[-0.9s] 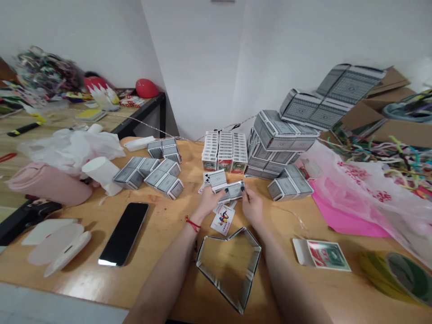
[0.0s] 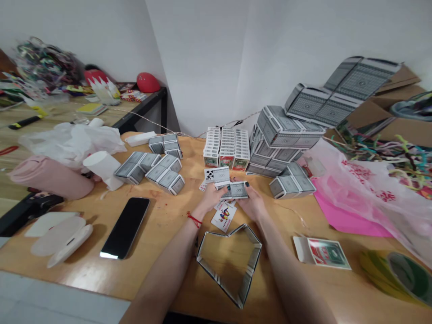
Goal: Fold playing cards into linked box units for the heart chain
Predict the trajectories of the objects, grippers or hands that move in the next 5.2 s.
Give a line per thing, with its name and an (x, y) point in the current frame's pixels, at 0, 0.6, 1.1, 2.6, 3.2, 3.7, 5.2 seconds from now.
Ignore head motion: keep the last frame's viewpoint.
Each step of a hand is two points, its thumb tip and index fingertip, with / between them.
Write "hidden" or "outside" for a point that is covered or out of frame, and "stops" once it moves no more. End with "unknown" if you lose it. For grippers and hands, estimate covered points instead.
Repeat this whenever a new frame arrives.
folded grey-backed card unit: (231, 187) (231, 188) (230, 187) (230, 187) (231, 188) (230, 188) (217, 173)
left hand: (230, 188)/(231, 181) (232, 190)/(233, 185) (231, 189)/(230, 184) (231, 188)/(230, 183) (237, 198)/(237, 193) (236, 192)/(234, 188) (213, 176)/(210, 172)
right hand: (245, 186)/(239, 182) (247, 185)/(243, 193) (243, 186)/(240, 195) (243, 188)/(240, 183) stops

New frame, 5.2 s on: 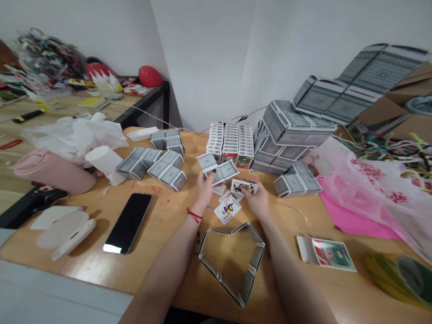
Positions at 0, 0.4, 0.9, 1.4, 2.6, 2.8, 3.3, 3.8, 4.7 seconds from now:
right hand: (242, 188)/(245, 182) (244, 190)/(243, 193) (242, 190)/(245, 191) (243, 189)/(246, 189) (243, 188)/(243, 184) (243, 188)/(243, 184) (243, 188)/(244, 184) (244, 188)/(245, 184) (241, 188)/(241, 185)

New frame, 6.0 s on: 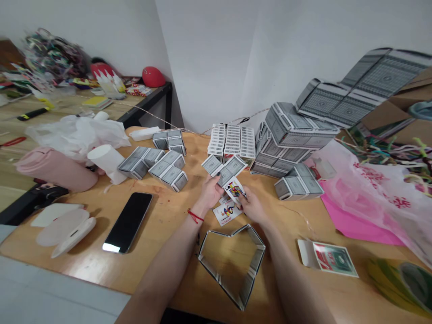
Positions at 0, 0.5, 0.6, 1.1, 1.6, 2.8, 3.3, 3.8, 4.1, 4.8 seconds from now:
folded grey-backed card unit: (226, 169) (227, 169) (227, 169) (228, 169) (229, 170) (230, 177) (229, 180) (229, 181) stops
face playing card: (236, 191) (235, 192) (236, 193) (235, 192) (236, 191) (251, 186) (249, 192) stops
left hand: (222, 176)/(219, 169) (222, 176)/(219, 169) (223, 176)/(220, 169) (224, 176)/(221, 172) (225, 177)/(221, 174) (227, 185)/(223, 174) (225, 186)/(222, 176) (225, 187)/(224, 176) (226, 187)/(225, 177) (228, 188)/(226, 177)
right hand: (236, 195)/(237, 197) (237, 196)/(235, 195) (237, 196)/(235, 195) (237, 196)/(235, 195) (237, 195)/(235, 195) (251, 186)/(254, 186) (245, 192)/(245, 193) stops

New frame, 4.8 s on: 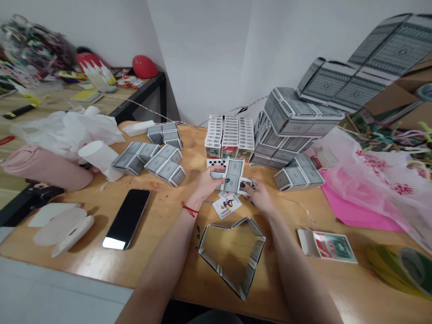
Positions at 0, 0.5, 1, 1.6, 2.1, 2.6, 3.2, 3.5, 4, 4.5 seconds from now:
face playing card: (246, 185) (246, 184) (247, 184) (248, 185) (248, 184) (250, 182) (250, 181) (252, 181) (257, 179) hidden
left hand: (227, 181)/(225, 170) (224, 179)/(220, 168) (226, 180)/(223, 170) (228, 181)/(226, 170) (230, 182)/(226, 169) (231, 180)/(226, 170) (228, 179)/(225, 171) (229, 179)/(227, 173) (234, 191)/(233, 173) (234, 193)/(234, 175)
right hand: (243, 185)/(244, 188) (244, 182)/(248, 189) (243, 182)/(246, 189) (243, 182)/(245, 188) (244, 181)/(245, 188) (247, 179)/(249, 185) (247, 179)/(247, 183) (249, 178)/(249, 181) (256, 175)/(256, 181) unknown

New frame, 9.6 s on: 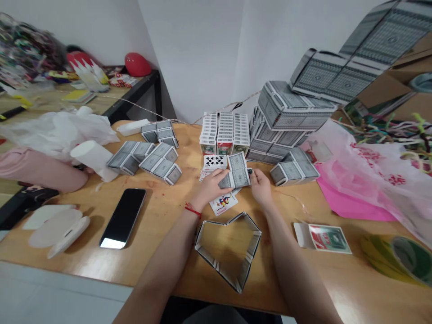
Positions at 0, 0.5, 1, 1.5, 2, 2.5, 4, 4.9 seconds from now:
folded grey-backed card unit: (236, 173) (232, 169) (232, 171) (234, 167) (235, 183) (236, 188) stops
face playing card: (250, 175) (245, 174) (245, 176) (249, 169) (239, 167) (237, 171) (238, 174) hidden
left hand: (231, 189)/(231, 171) (216, 167)/(217, 162) (218, 171)/(218, 167) (222, 173)/(221, 168) (227, 176)/(226, 166) (228, 179)/(230, 173) (230, 178)/(232, 175) (226, 178)/(232, 180)
right hand: (250, 172)/(248, 179) (239, 179)/(240, 179) (234, 181)/(238, 179) (242, 176)/(244, 174) (243, 175)/(243, 171) (241, 178)/(240, 173) (245, 177)/(239, 175) (246, 178)/(240, 179)

